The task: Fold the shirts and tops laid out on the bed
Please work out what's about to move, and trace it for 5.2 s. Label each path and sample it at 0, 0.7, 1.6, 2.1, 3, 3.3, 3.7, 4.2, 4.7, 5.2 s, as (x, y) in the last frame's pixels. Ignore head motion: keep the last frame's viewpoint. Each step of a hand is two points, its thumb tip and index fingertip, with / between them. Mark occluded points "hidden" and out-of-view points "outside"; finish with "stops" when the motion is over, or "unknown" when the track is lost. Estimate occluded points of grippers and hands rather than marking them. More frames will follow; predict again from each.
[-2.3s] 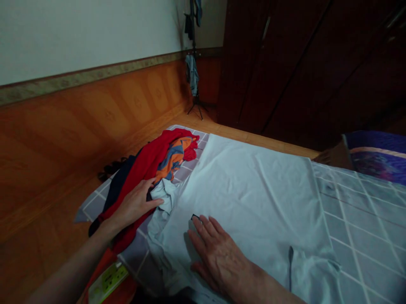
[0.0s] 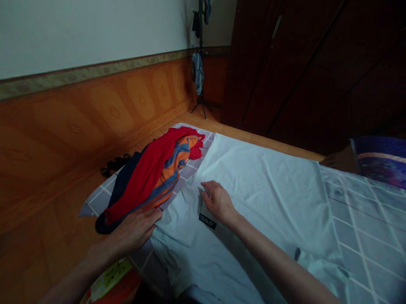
light grey T-shirt: (251, 215) (249, 214) (245, 215) (239, 212) (235, 209) (232, 201) (231, 199) (231, 201) (233, 205) (239, 210)
left hand: (151, 226)/(159, 225) (153, 230)/(155, 236) (187, 177)/(190, 178) (189, 175)/(194, 172) (187, 178)/(195, 169) (187, 180)/(195, 172) (187, 177)/(194, 170) (186, 176)/(193, 171) (187, 175)/(192, 173) (198, 165)/(200, 162)
right hand: (205, 193)/(200, 185) (207, 194)/(206, 195) (209, 200)/(208, 203) (232, 187)/(232, 183) (221, 150)/(224, 147) (216, 142)/(219, 139) (220, 133)/(224, 131) (220, 134)/(224, 130) (313, 163)/(320, 161) (322, 167)/(328, 164)

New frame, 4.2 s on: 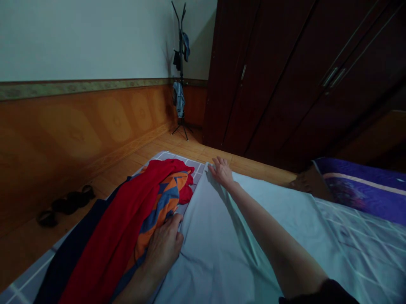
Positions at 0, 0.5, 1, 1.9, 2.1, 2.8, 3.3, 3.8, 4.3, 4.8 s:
light grey T-shirt: (236, 262) (236, 264) (239, 261) (246, 252) (245, 254) (241, 254) (255, 285) (255, 285) outside outside
left hand: (174, 234)/(183, 224) (175, 231)/(181, 226) (191, 216)/(192, 209) (210, 163)/(205, 163) (209, 162)/(205, 162) (216, 168)/(213, 168) (229, 207)/(230, 194) outside outside outside
right hand: (210, 167)/(213, 161) (306, 196)/(311, 193) (313, 199)/(316, 195) (315, 198)/(315, 201) (313, 198)/(313, 201) (332, 232)/(335, 231) outside/(351, 279) outside unknown

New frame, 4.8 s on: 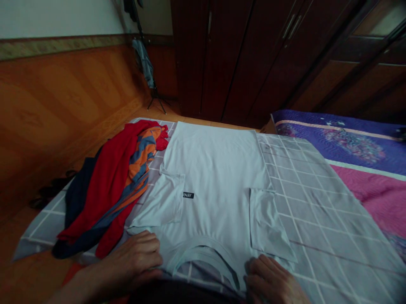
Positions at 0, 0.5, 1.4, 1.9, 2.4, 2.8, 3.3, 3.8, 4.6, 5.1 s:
left hand: (161, 265)/(155, 270) (145, 248)/(164, 237) (133, 222)/(156, 218) unknown

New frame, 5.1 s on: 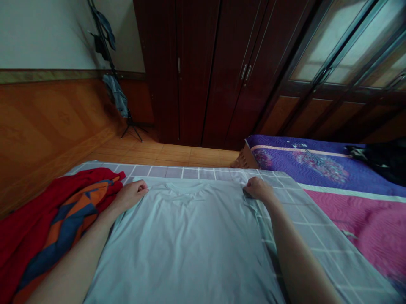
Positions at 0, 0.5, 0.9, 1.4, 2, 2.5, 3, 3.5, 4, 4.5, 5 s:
light grey T-shirt: (187, 238) (187, 238) (186, 239) (186, 238) (186, 239) (187, 239) (183, 238) (182, 236) (179, 232) (178, 233) (182, 232)
left hand: (147, 190)/(145, 192) (147, 189)/(145, 192) (147, 189)/(145, 192) (147, 190)/(144, 192) (147, 190)/(145, 192) (147, 190)/(145, 192) (149, 188)/(147, 191) (149, 184)/(150, 181) (134, 194)/(132, 194) (135, 186)/(140, 185) (165, 199)/(169, 184)
right hand: (245, 188)/(247, 188) (251, 203)/(248, 202) (248, 203)/(246, 204) (250, 200)/(248, 198) (239, 201)/(243, 202) (247, 202)/(243, 202) (216, 188)/(216, 186) (217, 187)/(217, 186) (220, 187)/(222, 189) (220, 187)/(222, 190) (207, 197)/(204, 184)

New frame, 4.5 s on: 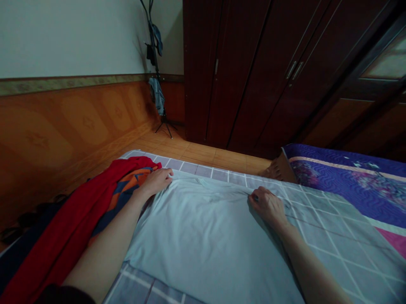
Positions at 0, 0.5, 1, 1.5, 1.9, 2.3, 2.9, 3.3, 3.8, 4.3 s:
light grey T-shirt: (206, 232) (210, 232) (210, 232) (210, 232) (204, 240) (204, 240) (205, 246) (203, 255) stops
left hand: (170, 178)/(174, 178) (195, 195)/(198, 182) (192, 201)/(196, 185) (145, 254)/(156, 228) (138, 260)/(137, 254) (126, 256)/(135, 256) (133, 260)/(136, 268) (138, 264)/(150, 269) (149, 266)/(161, 264) (162, 258)/(175, 241)
right hand: (252, 196)/(254, 200) (236, 204)/(234, 189) (234, 207)/(237, 189) outside/(252, 274) outside outside outside outside (192, 291)/(197, 266) (183, 266)/(190, 237)

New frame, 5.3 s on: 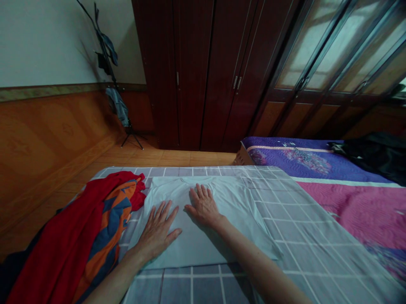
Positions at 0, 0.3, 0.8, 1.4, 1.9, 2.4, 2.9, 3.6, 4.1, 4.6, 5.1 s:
light grey T-shirt: (202, 218) (202, 218) (202, 218) (202, 218) (195, 222) (176, 226) (168, 213) (165, 216) (164, 225) (169, 224) (195, 247)
left hand: (178, 229)/(179, 208) (177, 228)/(178, 208) (177, 228)/(178, 209) (177, 228)/(178, 209) (177, 227)/(176, 206) (160, 205)/(159, 194) (143, 196)/(148, 199) (140, 217)/(147, 200) (133, 235)/(140, 212) (133, 254)/(131, 230) (167, 298)/(170, 254)
right hand: (185, 208)/(190, 191) (189, 200)/(192, 187) (224, 194)/(228, 183) (265, 219)/(266, 213) (259, 232)/(268, 241) (245, 221)/(248, 216) (142, 234)/(136, 224) (167, 265)/(157, 261) (206, 256)/(200, 264) (210, 255)/(203, 263) (252, 245)/(243, 248)

